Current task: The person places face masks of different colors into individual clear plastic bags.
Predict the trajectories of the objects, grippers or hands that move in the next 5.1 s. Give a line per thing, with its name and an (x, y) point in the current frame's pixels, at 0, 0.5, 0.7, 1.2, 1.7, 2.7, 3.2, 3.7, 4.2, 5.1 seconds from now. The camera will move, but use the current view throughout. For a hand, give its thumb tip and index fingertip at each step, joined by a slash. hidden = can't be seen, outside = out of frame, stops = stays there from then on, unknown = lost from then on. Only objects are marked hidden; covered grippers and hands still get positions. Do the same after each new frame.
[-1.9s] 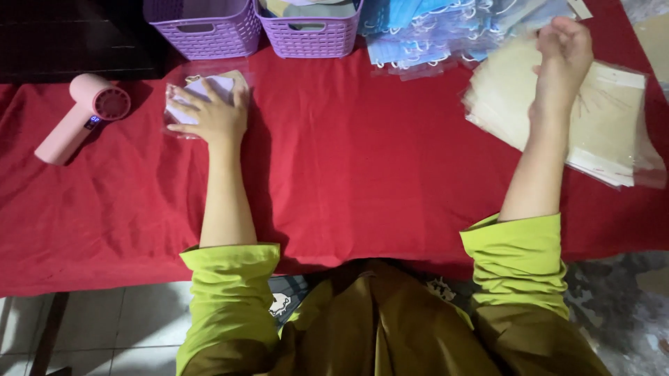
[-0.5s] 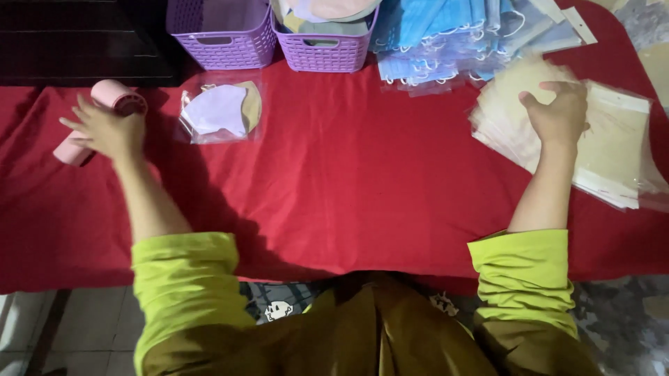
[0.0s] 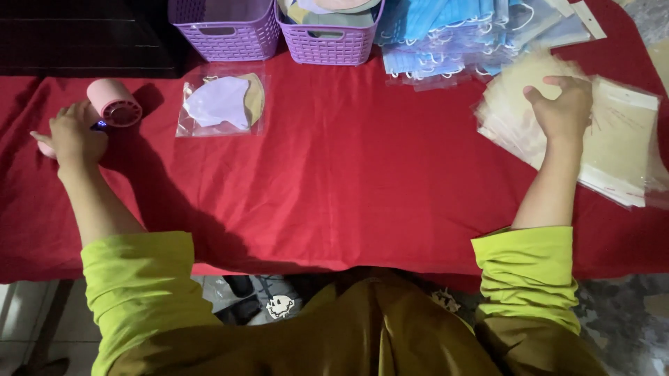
pink face mask: (339, 4) (339, 4) (339, 4) (339, 4) outside outside outside outside outside outside
left hand: (90, 137)/(92, 107) (155, 50)/outside (300, 58)/(272, 0) (359, 1)/(341, 7) (354, 3)/(348, 16) (312, 4)/outside outside (349, 8)/(346, 15) outside/(333, 2) (328, 13)/outside
right hand: (528, 88)/(541, 81) (532, 102)/(541, 102) (527, 108)/(536, 106) (525, 108)/(531, 105) (520, 107)/(528, 107) (509, 95)/(523, 88) (512, 92)/(525, 86) (512, 92)/(524, 86) (512, 91)/(523, 84) (505, 99)/(525, 88)

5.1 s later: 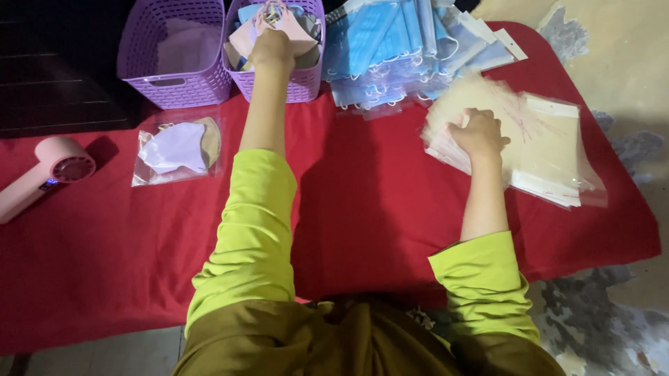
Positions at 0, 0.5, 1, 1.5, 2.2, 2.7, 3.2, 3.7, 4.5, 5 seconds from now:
pink face mask: (276, 35) (334, 90) (327, 156) (310, 160) (310, 160) (310, 160) (310, 160) (318, 161) (326, 175) (319, 162)
clear plastic bag: hidden hidden (462, 103) (289, 95) (275, 75) (287, 124) (285, 136) (268, 133) stops
left hand: (280, 59)/(278, 43) (314, 98)/(285, 53) (330, 152)/(326, 123) (314, 113)/(306, 101) (281, 72)/(268, 68) (279, 132)/(238, 108) (265, 148)/(238, 97) (314, 149)/(307, 130) (336, 159)/(334, 142) (320, 142)/(321, 140)
right hand: (449, 124)/(466, 112) (447, 124)/(458, 120) (468, 91)/(469, 90) (313, 171)/(325, 160) (261, 346)/(279, 338) (339, 141)/(342, 131) (347, 130)/(349, 130) (336, 173)/(341, 160) (339, 141)/(340, 139) (327, 158)/(322, 123)

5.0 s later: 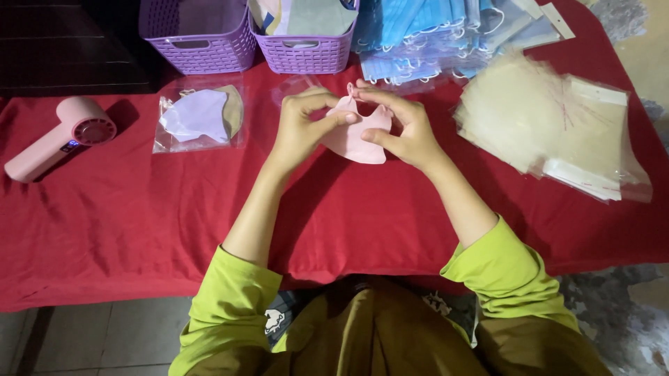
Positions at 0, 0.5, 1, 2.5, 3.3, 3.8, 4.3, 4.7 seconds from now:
pink face mask: (356, 135) (351, 139) (391, 88) (375, 113) (365, 113) (371, 96) (362, 108) (355, 110)
clear plastic bag: (310, 94) (310, 94) (305, 100) (309, 116) (319, 109) (322, 97) (323, 93) (305, 71)
left hand: (354, 115)/(355, 113) (350, 109)/(344, 72) (325, 107)/(310, 94) (335, 111)/(336, 102) (349, 109)/(355, 90) (344, 100)/(272, 66) (345, 101)/(276, 85) (319, 90)/(293, 72)
right hand: (359, 133)/(356, 94) (355, 120)/(351, 107) (413, 76)/(409, 65) (382, 109)/(387, 98) (367, 106)/(358, 92) (399, 85)/(392, 63) (387, 91)/(370, 81) (370, 106)/(368, 82)

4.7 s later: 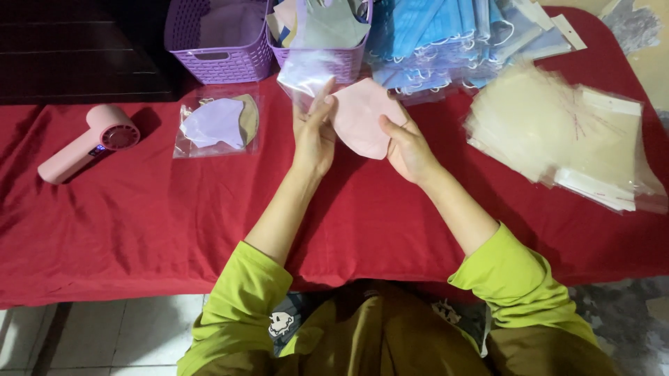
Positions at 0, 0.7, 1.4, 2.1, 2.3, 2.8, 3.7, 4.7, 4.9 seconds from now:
pink face mask: (366, 118) (373, 130) (358, 135) (359, 121) (360, 122) (362, 127) (365, 126) (361, 123) (360, 124)
clear plastic bag: (319, 81) (328, 107) (338, 104) (329, 110) stops
left hand: (331, 99)/(306, 82) (348, 109)/(365, 107) (366, 123)/(369, 111) (353, 109)/(356, 97) (353, 111)/(358, 99) stops
right hand: (380, 114)/(378, 92) (407, 98)/(373, 89) (371, 122)/(365, 108) (384, 106)/(391, 96) (381, 109)/(390, 88) (372, 116)/(385, 91) (414, 90)/(410, 88) (376, 112)/(380, 93) (379, 112)/(382, 91)

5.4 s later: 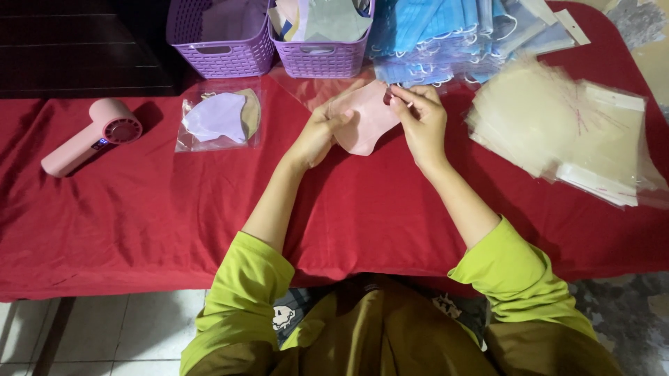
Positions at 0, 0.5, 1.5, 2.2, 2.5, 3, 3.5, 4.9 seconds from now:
pink face mask: (364, 117) (363, 122) (367, 116) (368, 108) (365, 105) (358, 107) (362, 105) (337, 81)
left hand: (361, 106)/(365, 89) (365, 114)/(368, 97) (360, 115)/(356, 93) (373, 129)/(346, 69) (367, 124)/(348, 67) (358, 118)/(356, 87) (361, 122)/(364, 99) (334, 94)/(338, 89)
right hand: (393, 101)/(395, 86) (381, 109)/(383, 99) (397, 108)/(391, 90) (394, 101)/(389, 96) (393, 100)/(384, 94) (388, 99)/(375, 101) (396, 100)/(386, 98) (392, 98)/(393, 88)

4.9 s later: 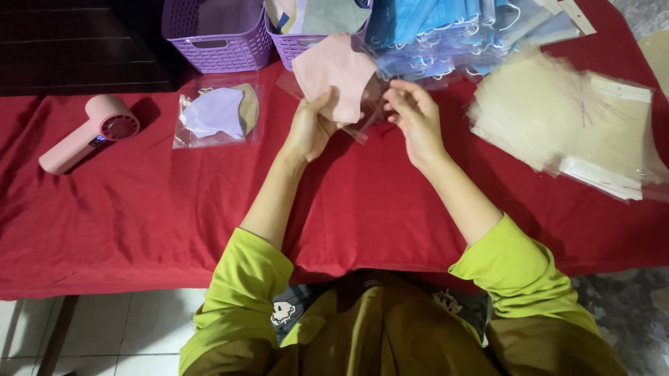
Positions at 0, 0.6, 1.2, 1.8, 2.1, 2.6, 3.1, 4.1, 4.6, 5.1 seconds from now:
pink face mask: (334, 75) (195, 110) stops
clear plastic bag: (332, 87) (198, 110) stops
light grey face mask: (334, 15) (334, 15) (331, 1) outside (352, 151) stops
clear plastic bag: hidden hidden hidden hidden hidden (518, 91) (519, 82) (350, 97) (342, 86) (336, 109)
left hand: (332, 88)/(336, 83) (254, 84)/(259, 83) (331, 16)/(318, 32) (322, 6)/outside (339, 126)/(352, 115) (337, 113)/(339, 101) (333, 110)/(336, 100) (337, 99)/(308, 64) (330, 94)/(303, 64) (350, 111)/(353, 97)
right hand: (391, 92)/(392, 82) (431, 71)/(433, 65) (423, 108)/(430, 96) (458, 81)/(459, 73) (492, 92)/(515, 83) (505, 99)/(509, 98) (496, 79)/(507, 80) (376, 107)/(400, 73) (371, 114)/(378, 93) (370, 114)/(377, 95)

